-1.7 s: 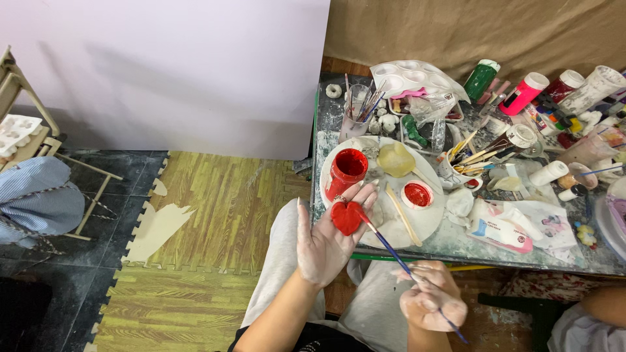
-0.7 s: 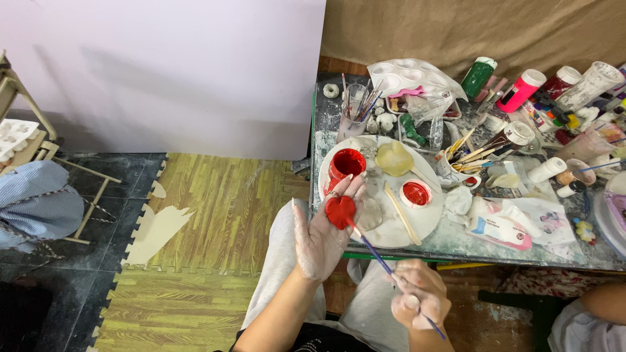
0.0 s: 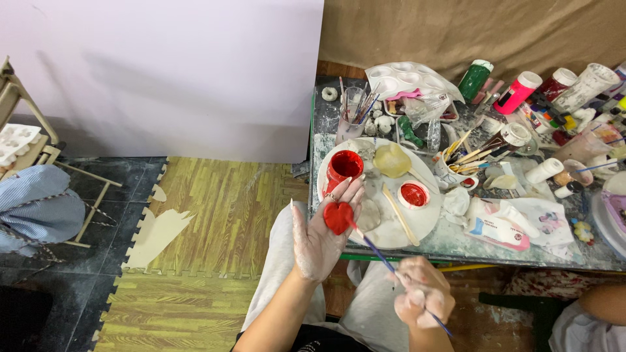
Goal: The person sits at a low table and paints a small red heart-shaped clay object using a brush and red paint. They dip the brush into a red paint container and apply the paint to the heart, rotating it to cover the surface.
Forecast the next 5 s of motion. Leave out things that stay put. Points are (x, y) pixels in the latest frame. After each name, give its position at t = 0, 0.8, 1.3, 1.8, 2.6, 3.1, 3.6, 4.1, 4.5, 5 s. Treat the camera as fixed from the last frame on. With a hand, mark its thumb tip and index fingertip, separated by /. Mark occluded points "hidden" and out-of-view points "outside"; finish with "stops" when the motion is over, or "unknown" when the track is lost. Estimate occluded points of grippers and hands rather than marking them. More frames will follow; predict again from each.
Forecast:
red clay heart keychain: (338, 217) (336, 216) (340, 217) (340, 214) (340, 214) (337, 213) (336, 214) (336, 218) (320, 215) (307, 213)
blue-handled paintbrush with red tip: (395, 274) (428, 275) (402, 270) (382, 265) (390, 267) (389, 271) (399, 269) (409, 281) (446, 245) (454, 211)
left hand: (290, 202)/(347, 179) (302, 187)/(353, 177) (303, 192)/(353, 174) (299, 192)/(350, 171) (293, 194)/(349, 173) (292, 197)/(340, 169) (286, 197)/(339, 169) (286, 193)/(341, 168) (284, 190)/(325, 167) (274, 192)/(305, 167)
right hand: (415, 288)/(412, 284) (473, 303)/(461, 288) (429, 290)/(425, 274) (393, 287)/(392, 285) (403, 285)/(396, 278) (406, 285)/(401, 277) (421, 289)/(414, 281) (428, 302)/(412, 288) (486, 260)/(464, 264) (466, 247)/(453, 236)

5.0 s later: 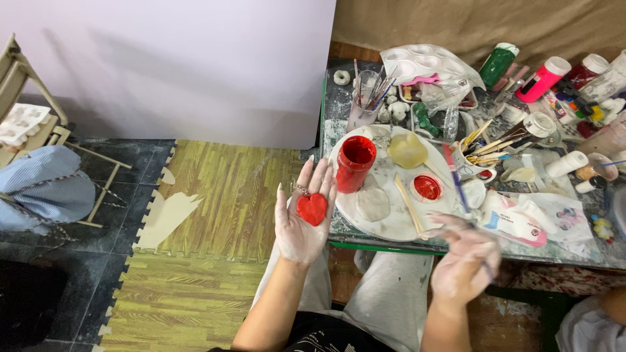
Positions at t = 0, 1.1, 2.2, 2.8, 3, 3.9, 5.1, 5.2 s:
red clay heart keychain: (312, 208) (366, 236) (357, 227) (289, 204) (300, 198) (307, 199) (331, 205) (332, 205)
blue-handled paintbrush with red tip: (467, 208) (424, 230) (463, 249) (441, 179) (443, 169) (436, 152) (403, 276) (406, 267)
left hand: (278, 186)/(310, 160) (379, 219)/(409, 210) (348, 183)/(370, 165) (273, 179)/(276, 153) (285, 171)/(291, 147) (291, 175)/(298, 151) (316, 174)/(323, 148) (318, 174)/(325, 148)
right hand: (479, 246)/(464, 235) (351, 250)/(396, 250) (366, 258)/(418, 272) (455, 179)/(448, 177) (443, 166)/(444, 162) (418, 146)/(417, 145) (428, 280)/(422, 281) (433, 276)/(430, 279)

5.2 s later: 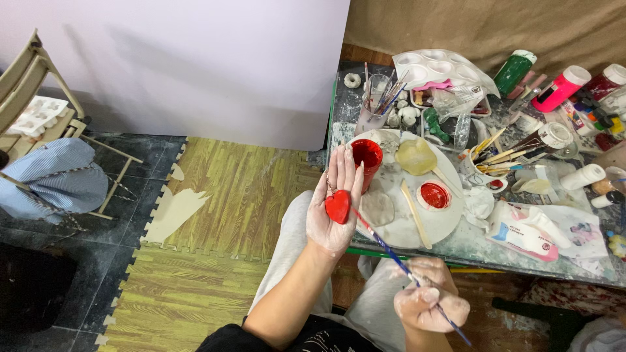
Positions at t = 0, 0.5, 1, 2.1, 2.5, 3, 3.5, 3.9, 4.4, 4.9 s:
red clay heart keychain: (337, 206) (336, 204) (336, 204) (339, 202) (340, 201) (339, 205) (348, 213) (354, 220) (351, 221) (349, 234)
blue-handled paintbrush with red tip: (408, 273) (399, 255) (393, 257) (430, 249) (430, 249) (424, 252) (430, 268) (418, 270) (428, 271) (443, 276)
left hand: (325, 174)/(333, 148) (323, 174)/(330, 148) (326, 174)/(331, 148) (321, 176)/(332, 150) (327, 178)/(335, 152) (325, 178)/(335, 152) (325, 179)/(355, 156) (333, 181)/(367, 161) (335, 180)/(370, 162) (342, 194)/(385, 195)
right hand: (435, 284)/(432, 288) (416, 268)/(401, 265) (409, 273)/(414, 273) (453, 252)/(443, 243) (451, 260)/(451, 252) (443, 259)/(434, 252) (450, 287)/(447, 274) (435, 287)/(439, 274) (449, 292)/(452, 281) (475, 291)/(471, 281)

